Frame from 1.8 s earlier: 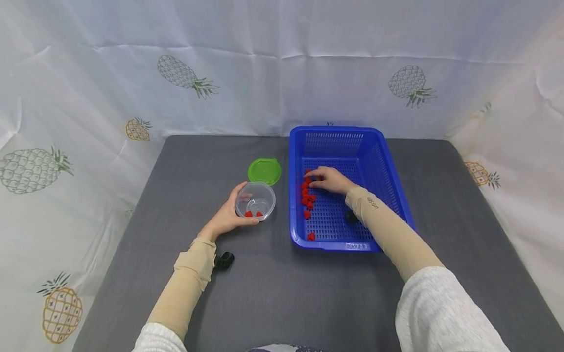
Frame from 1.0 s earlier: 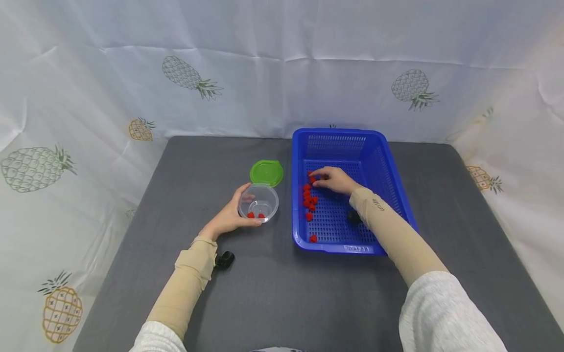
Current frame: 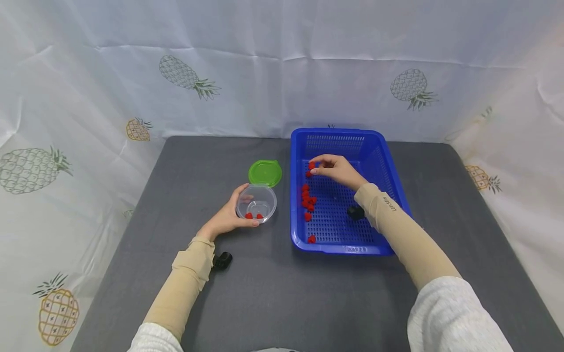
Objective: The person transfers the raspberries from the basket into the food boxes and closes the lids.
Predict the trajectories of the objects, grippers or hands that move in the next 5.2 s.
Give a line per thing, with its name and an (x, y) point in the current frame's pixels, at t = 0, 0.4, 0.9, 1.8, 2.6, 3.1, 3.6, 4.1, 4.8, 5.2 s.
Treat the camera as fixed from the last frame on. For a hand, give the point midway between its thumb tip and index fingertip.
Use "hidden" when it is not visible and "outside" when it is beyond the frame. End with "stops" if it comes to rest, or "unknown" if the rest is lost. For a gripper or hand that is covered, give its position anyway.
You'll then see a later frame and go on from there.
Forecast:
red raspberry: (312, 165) (309, 161) (299, 161) (273, 158) (246, 156) (238, 169) (245, 185) (250, 191) (249, 211) (249, 211)
right hand: (312, 167) (310, 163) (300, 162) (273, 158) (243, 155) (236, 169) (242, 186) (248, 190) stops

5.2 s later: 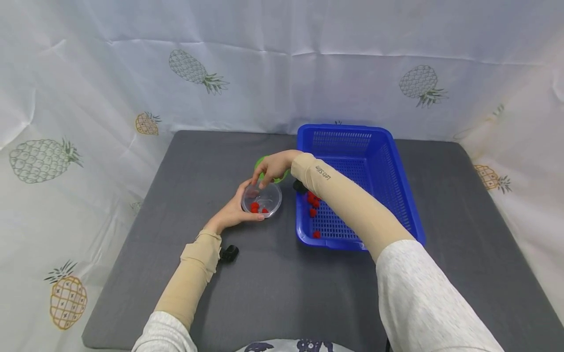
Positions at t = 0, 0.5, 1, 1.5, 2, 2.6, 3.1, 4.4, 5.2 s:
right hand: (254, 187) (250, 188) (263, 167) (286, 153) (305, 149) (314, 162) (317, 172) (313, 183) (311, 183)

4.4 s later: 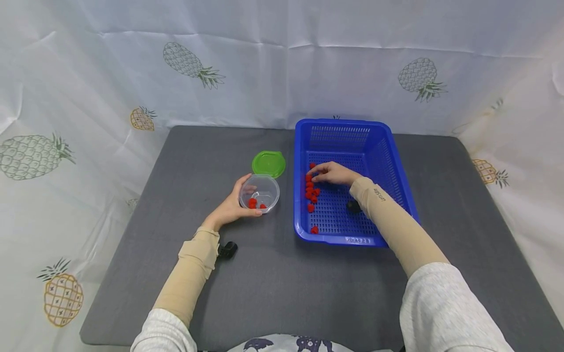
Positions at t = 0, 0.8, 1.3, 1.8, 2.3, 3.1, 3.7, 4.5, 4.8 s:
red raspberry: (308, 179) (309, 177) (310, 176) (310, 173) (311, 163) (309, 151) (300, 149) (275, 156) (264, 169)
right hand: (311, 178) (309, 179) (309, 179) (309, 175) (311, 165) (309, 154) (301, 150) (274, 158) (263, 172)

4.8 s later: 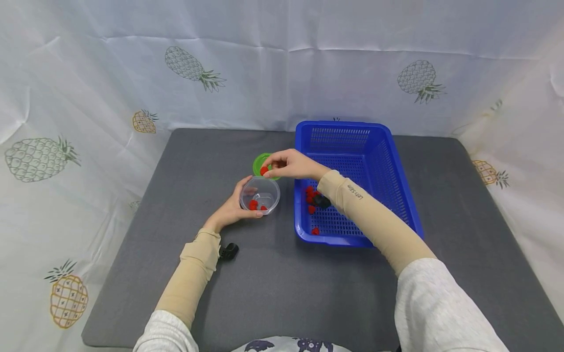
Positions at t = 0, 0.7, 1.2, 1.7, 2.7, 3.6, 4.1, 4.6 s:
red raspberry: (264, 171) (253, 183) (254, 187) (257, 190) (260, 203) stops
right hand: (263, 174) (251, 187) (252, 190) (255, 194) (253, 190) (259, 180) (277, 167) (306, 153)

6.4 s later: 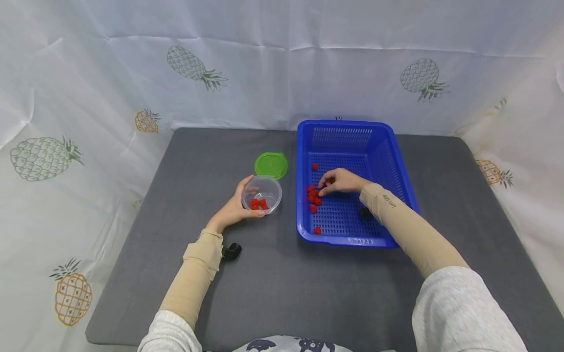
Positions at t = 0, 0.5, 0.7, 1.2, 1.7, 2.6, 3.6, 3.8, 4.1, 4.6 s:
red raspberry: (319, 194) (319, 193) (319, 193) (321, 188) (318, 173) (302, 152) (263, 168) (259, 169) (255, 173) (254, 181)
right hand: (319, 192) (321, 194) (320, 194) (320, 189) (319, 173) (304, 149) (263, 167) (260, 168) (254, 173) (253, 180)

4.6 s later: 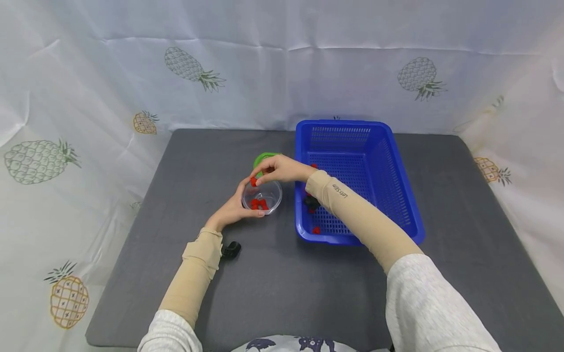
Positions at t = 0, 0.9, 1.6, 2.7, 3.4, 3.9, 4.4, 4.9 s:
red raspberry: (253, 182) (257, 188) (266, 194) stops
right hand: (252, 181) (255, 188) (254, 187) (263, 168) (297, 155) (316, 163) (316, 177) (319, 196)

